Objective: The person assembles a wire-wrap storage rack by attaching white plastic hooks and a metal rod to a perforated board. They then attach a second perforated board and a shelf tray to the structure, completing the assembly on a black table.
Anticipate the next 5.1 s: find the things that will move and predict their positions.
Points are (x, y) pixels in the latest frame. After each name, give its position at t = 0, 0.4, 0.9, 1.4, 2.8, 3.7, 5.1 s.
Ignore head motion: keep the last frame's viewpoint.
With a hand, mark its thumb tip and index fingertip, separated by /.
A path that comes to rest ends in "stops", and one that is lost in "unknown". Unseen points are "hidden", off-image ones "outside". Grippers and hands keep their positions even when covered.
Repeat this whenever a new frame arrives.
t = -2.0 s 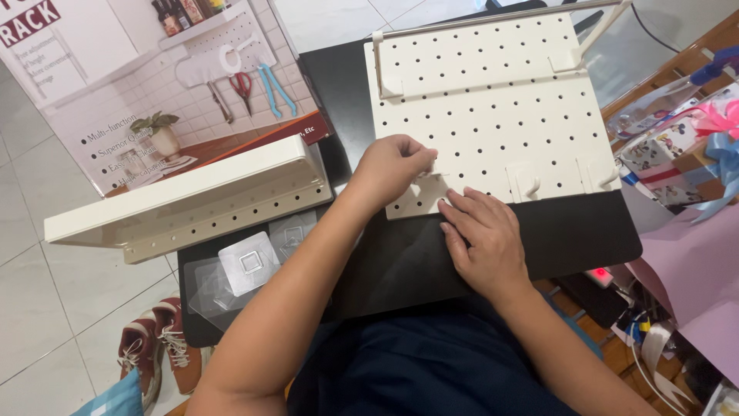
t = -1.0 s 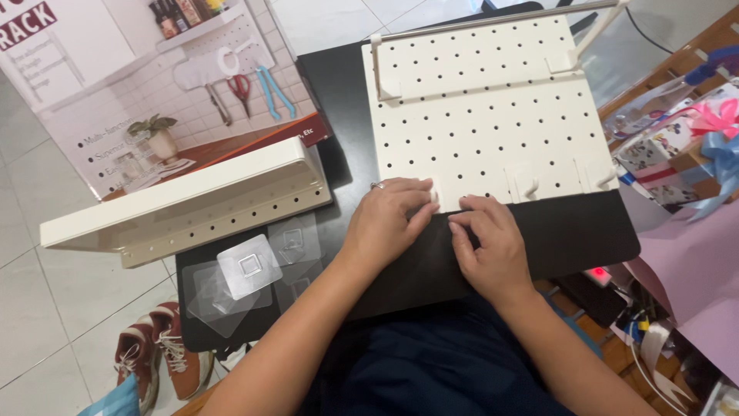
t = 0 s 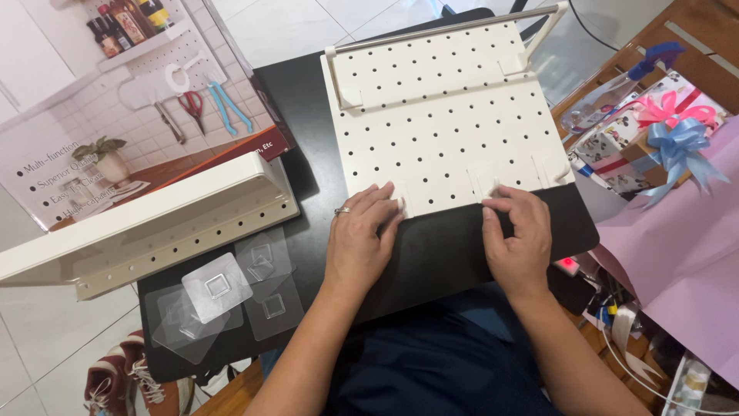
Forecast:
white pegboard with metal rod: (445, 118) (445, 118) (445, 118) (445, 118) (445, 118) (445, 118) (479, 25)
white plastic hook: (398, 205) (399, 205) (401, 207) (401, 204) (390, 165) (380, 214) (358, 140)
white plastic hook: (485, 183) (486, 182) (485, 169) (468, 171) (466, 192) (468, 196) (450, 139)
left hand: (398, 217)/(394, 208) (404, 223)/(399, 203) (405, 224)/(402, 201) (406, 222)/(401, 202) (396, 169)/(388, 176) (385, 234)/(384, 216) (329, 105)/(319, 68)
right hand: (488, 211)/(489, 203) (492, 189)/(501, 181) (495, 165)/(493, 165) (476, 154)/(473, 158) (466, 206)/(473, 197) (469, 209)/(476, 201) (581, 66)/(579, 53)

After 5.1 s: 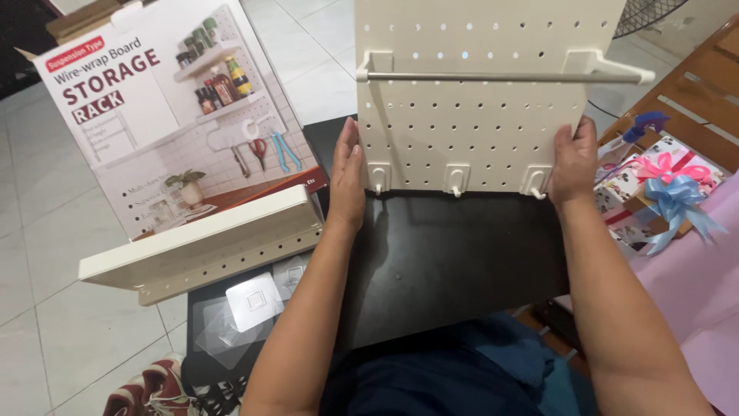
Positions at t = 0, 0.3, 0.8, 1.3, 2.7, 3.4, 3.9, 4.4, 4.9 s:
white pegboard with metal rod: (476, 92) (477, 89) (475, 91) (466, 84) (449, 91) stops
white plastic hook: (379, 178) (380, 178) (380, 178) (377, 174) (376, 186) stops
left hand: (357, 148)/(351, 121) (362, 154)/(354, 123) (369, 162)/(356, 132) (366, 158)/(349, 129) (379, 175)/(353, 147) (379, 178)/(364, 166) (377, 177)/(360, 161) stops
right hand: (565, 124)/(563, 115) (566, 128)/(565, 117) (567, 130)/(563, 123) (564, 112)/(553, 115) (543, 109)/(534, 116) (549, 112)/(542, 116) (534, 129)/(535, 112) (531, 146)/(546, 119) (467, 171)/(464, 162)

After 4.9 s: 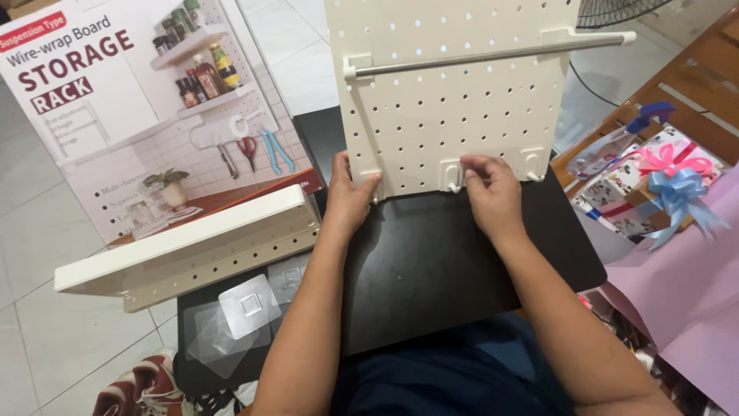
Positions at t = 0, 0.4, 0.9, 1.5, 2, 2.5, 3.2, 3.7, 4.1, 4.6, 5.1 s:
white pegboard with metal rod: (450, 83) (454, 84) (455, 82) (440, 143) (445, 152) (455, 149) stops
white plastic hook: (373, 188) (372, 187) (375, 189) (378, 221) (384, 225) stops
white plastic hook: (451, 176) (449, 176) (450, 180) (454, 209) (460, 211) (468, 212) stops
bunch of clear adhesive pads: (238, 318) (238, 318) (238, 318) (238, 318) (238, 318) (238, 318) (281, 303) (285, 304) (298, 307) (303, 306) (308, 321)
bunch of clear adhesive pads: (290, 277) (290, 277) (290, 277) (290, 277) (290, 277) (290, 277) (313, 281) (311, 279) (311, 280) (317, 291) (354, 312)
left hand: (377, 174)/(358, 154) (377, 174)/(359, 155) (380, 176)/(355, 157) (383, 210)/(355, 191) (388, 213)/(345, 191) (293, 286)/(279, 259) (314, 316)/(253, 278) (318, 316)/(252, 274) (330, 331)/(281, 283) (333, 341)/(295, 282) (324, 369)/(321, 306)
right hand: (471, 168)/(468, 159) (550, 133)/(565, 116) (532, 152)/(535, 138) (529, 179)/(528, 169) (534, 181)/(536, 164) unknown

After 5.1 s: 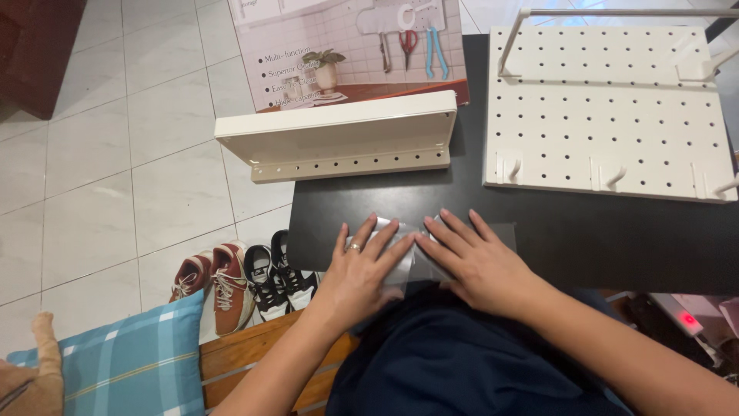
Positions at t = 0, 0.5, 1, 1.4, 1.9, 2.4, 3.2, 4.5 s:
bunch of clear adhesive pads: (389, 248) (399, 275) (440, 197) (544, 115) (546, 102) stops
bunch of clear adhesive pads: (445, 248) (485, 269) (514, 236) (576, 166) (615, 120) (634, 111) stops
clear square adhesive pad: hidden hidden hidden hidden hidden (435, 184) (491, 226) hidden
left hand: (397, 296)/(412, 235) (388, 276)/(405, 253) (430, 213)/(439, 185) (521, 121)/(548, 88) (526, 186)/(528, 144) (451, 272)/(447, 233) (460, 289)/(457, 271) (258, 80)/(223, 50)
right hand: (444, 290)/(417, 233) (476, 286)/(444, 265) (511, 235)/(500, 223) (563, 181)/(556, 147) (574, 141)/(598, 83) (464, 221)/(447, 190) (497, 291)/(500, 242) (466, 55)/(482, 32)

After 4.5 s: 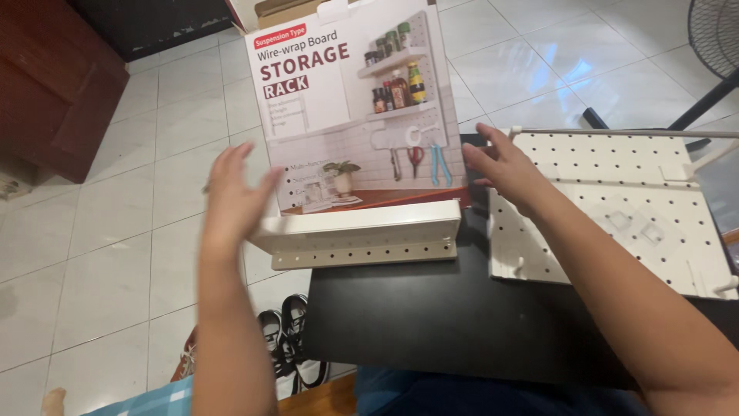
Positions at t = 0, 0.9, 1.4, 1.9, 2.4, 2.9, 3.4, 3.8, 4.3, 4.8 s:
white pegboard with two shelf trays: (358, 224) (358, 185) (307, 175) (230, 138) (319, 128) (382, 123) (402, 129) (382, 144) (380, 170) (399, 179)
storage rack product box: (356, 110) (457, 55) (555, 66) (454, 124) (402, 225) (396, 285) stops
left hand: (282, 170)/(253, 143) (291, 199)/(302, 195) (241, 202)/(249, 194) (153, 173)/(170, 153) (246, 159)/(243, 146) (299, 151)/(295, 131) (312, 156)/(310, 135) (300, 168)/(279, 148) (306, 190)/(294, 178) (299, 180)/(311, 171)
right hand: (468, 151)/(482, 126) (594, 51)/(581, 41) (664, 73)/(658, 57) (548, 146)/(550, 142) (469, 195)/(461, 196) (522, 159)/(498, 153) (513, 162)/(501, 144) (496, 164)/(474, 165) (488, 174)/(473, 187) (509, 217)/(496, 208)

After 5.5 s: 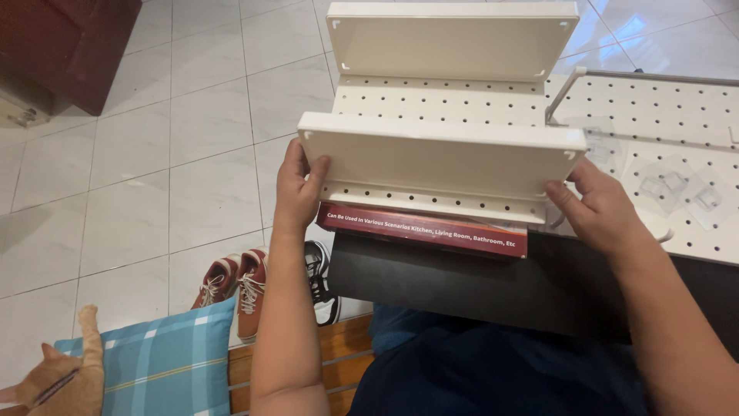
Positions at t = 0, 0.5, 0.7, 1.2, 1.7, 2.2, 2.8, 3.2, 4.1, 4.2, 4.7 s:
white pegboard with metal rod: (658, 168) (658, 168) (658, 168) (658, 168) (658, 168) (658, 162) (662, 163) outside outside outside (720, 104)
white pegboard with two shelf trays: (441, 113) (442, 112) (440, 112) (440, 121) (402, 143) (386, 132) (394, 112) (409, 86) (402, 64) (386, 32) outside
white plastic hook: hidden hidden hidden hidden hidden (525, 232) (535, 232) (543, 204) (571, 158) (566, 172) (531, 247)
white plastic hook: (665, 237) (665, 237) (665, 237) (665, 237) (665, 237) (652, 235) (658, 238) (708, 203) outside (736, 168) (688, 229)
bunch of clear adhesive pads: (598, 148) (598, 148) (598, 148) (598, 148) (598, 148) (598, 148) (598, 148) (614, 150) (533, 173) (533, 173) hidden
bunch of clear adhesive pads: (664, 185) (664, 185) (664, 185) (664, 185) (664, 185) (664, 185) (664, 185) (730, 169) hidden hidden hidden
left hand: (327, 158)/(321, 141) (324, 143)/(326, 145) (322, 141)/(319, 146) (269, 154)/(316, 142) (317, 139)/(317, 148) (302, 121)/(304, 124) (296, 103)/(303, 98) (312, 83)/(314, 75) (303, 72)/(308, 61) (287, 59)/(300, 46) outside
right hand: (550, 187)/(550, 166) (558, 170)/(557, 156) (559, 167)/(555, 157) (548, 191)/(554, 166) outside outside/(729, 178) outside outside outside outside outside

